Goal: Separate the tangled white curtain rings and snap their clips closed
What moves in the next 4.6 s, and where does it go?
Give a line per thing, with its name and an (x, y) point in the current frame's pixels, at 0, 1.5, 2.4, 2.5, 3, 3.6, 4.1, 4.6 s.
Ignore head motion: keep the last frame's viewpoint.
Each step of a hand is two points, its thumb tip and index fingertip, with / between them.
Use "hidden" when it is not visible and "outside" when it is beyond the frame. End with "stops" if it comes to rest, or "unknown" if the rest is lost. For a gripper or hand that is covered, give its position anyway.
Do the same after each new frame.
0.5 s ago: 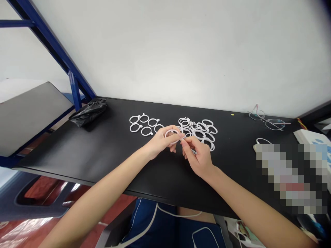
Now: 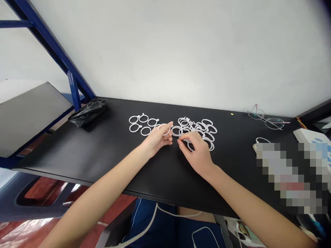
white curtain ring: (164, 131) (159, 123) stops
left hand: (175, 122)/(169, 131) (164, 121)/(164, 123) (178, 128)/(179, 129) (180, 129)/(182, 129) (182, 128)/(182, 131) (181, 129)/(179, 126) stops
right hand: (181, 140)/(180, 143) (178, 143)/(177, 142) (188, 137)/(181, 137) (187, 139)/(180, 140) (183, 142)/(178, 146) (181, 140)/(182, 139) stops

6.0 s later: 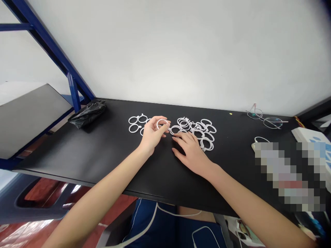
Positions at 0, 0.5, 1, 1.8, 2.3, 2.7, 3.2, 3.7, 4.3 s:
white curtain ring: (162, 125) (166, 130) (167, 134) hidden hidden hidden (166, 134) stops
white curtain ring: (176, 130) (177, 131) (179, 134) (182, 135) (186, 130) (188, 128) (189, 128) (182, 130) (177, 130)
left hand: (171, 124)/(167, 120) (170, 129)/(172, 126) (171, 133)/(172, 133) (174, 137)/(177, 139) (172, 141)/(178, 141) (172, 139)/(178, 142) (169, 136)/(171, 126) (183, 134)/(183, 127) (180, 129)/(181, 123)
right hand: (175, 147)/(170, 140) (175, 147)/(172, 141) (176, 144)/(173, 143) (186, 135)/(181, 136) (187, 134)/(188, 135) (187, 134)/(191, 130) (188, 135)/(188, 135) (181, 140)/(177, 139) (181, 137)/(182, 138)

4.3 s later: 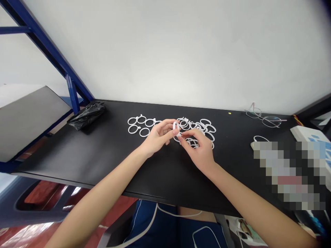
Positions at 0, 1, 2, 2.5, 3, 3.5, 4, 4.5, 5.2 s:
white curtain ring: (176, 130) (175, 132) (170, 131) (162, 127) (161, 123) stops
white curtain ring: (178, 137) (178, 137) (178, 137) (180, 131) (180, 131) (174, 136) (171, 135) (171, 139) (169, 142)
left hand: (179, 130)/(180, 123) (176, 126)/(180, 128) (174, 136)/(175, 125) (165, 133)/(166, 124) (164, 132)/(167, 124) (183, 133)/(184, 136) (177, 128)/(179, 133) (171, 124)/(179, 138) (168, 125)/(173, 143)
right hand: (181, 138)/(182, 138) (180, 141)/(178, 145) (179, 142)/(176, 143) (183, 137)/(181, 138) (182, 137)/(181, 139) (178, 143)/(179, 143) (178, 143)/(180, 147) (176, 147)/(177, 153) (173, 150)/(176, 159)

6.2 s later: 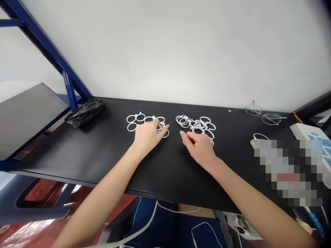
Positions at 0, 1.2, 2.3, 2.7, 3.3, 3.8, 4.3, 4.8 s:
white curtain ring: hidden (183, 135) (180, 134) (174, 125) (181, 130) (184, 134) (178, 138) (179, 136)
left hand: (169, 125)/(160, 128) (160, 123)/(158, 124) (172, 136)/(176, 138) (168, 129)/(170, 129) (174, 132)/(176, 130) (180, 133)/(178, 132) (179, 132)/(177, 131) (183, 134)/(184, 130)
right hand: (182, 133)/(196, 146) (188, 136)/(184, 132) (188, 138)/(181, 134) (189, 139)/(182, 134) (183, 136)/(181, 129) (181, 136)/(178, 135) (183, 132)/(179, 134) (183, 132)/(185, 133)

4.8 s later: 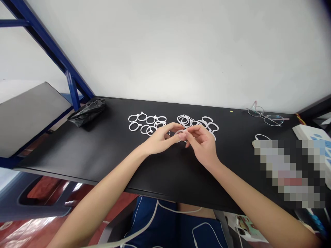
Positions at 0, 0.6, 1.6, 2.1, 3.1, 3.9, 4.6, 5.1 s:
white curtain ring: (180, 136) (178, 135) (177, 135) (165, 127) (161, 125) stops
white curtain ring: hidden (185, 131) (185, 131) (185, 131) (182, 133) (178, 133) (180, 132) (182, 135)
left hand: (184, 134)/(185, 130) (179, 127)/(179, 141) (179, 127)/(177, 139) (170, 132)/(165, 123) (175, 133)/(174, 127) (176, 138)/(179, 133) (178, 137)/(182, 127) (184, 141)/(188, 131)
right hand: (184, 132)/(187, 133) (185, 133)/(187, 145) (187, 131)/(192, 145) (182, 138)/(185, 138) (185, 140)/(183, 140) (185, 136)/(184, 136) (185, 135)/(189, 131) (185, 135)/(188, 133)

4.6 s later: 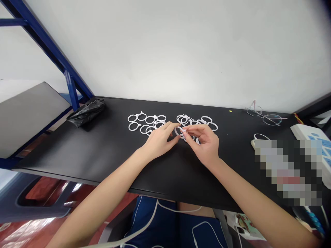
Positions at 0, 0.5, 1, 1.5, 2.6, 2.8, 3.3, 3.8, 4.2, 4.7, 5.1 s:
white curtain ring: (179, 132) (182, 135) (181, 135) (174, 130) (167, 132) hidden hidden hidden hidden hidden hidden
white curtain ring: (188, 137) (188, 137) (188, 137) (188, 137) (186, 132) (184, 134) (185, 137) (179, 130) (179, 134) (175, 128) (171, 131)
left hand: (178, 137)/(182, 126) (184, 141)/(188, 131) (184, 140)/(188, 131) (176, 134)/(180, 125) (174, 132)/(177, 127) (179, 136)/(186, 130) (188, 147)/(189, 130) (186, 141)/(184, 130) (185, 140)/(184, 130) (181, 129)/(182, 126) (183, 128)/(177, 136)
right hand: (185, 135)/(189, 131) (184, 134)/(187, 132) (185, 133)/(188, 133) (186, 132)/(186, 128) (184, 134)/(183, 126) (184, 134)/(182, 130) (185, 136)/(185, 132) (187, 134)/(186, 134) (187, 132)/(186, 129) (183, 135)/(183, 136) (179, 139)/(180, 141)

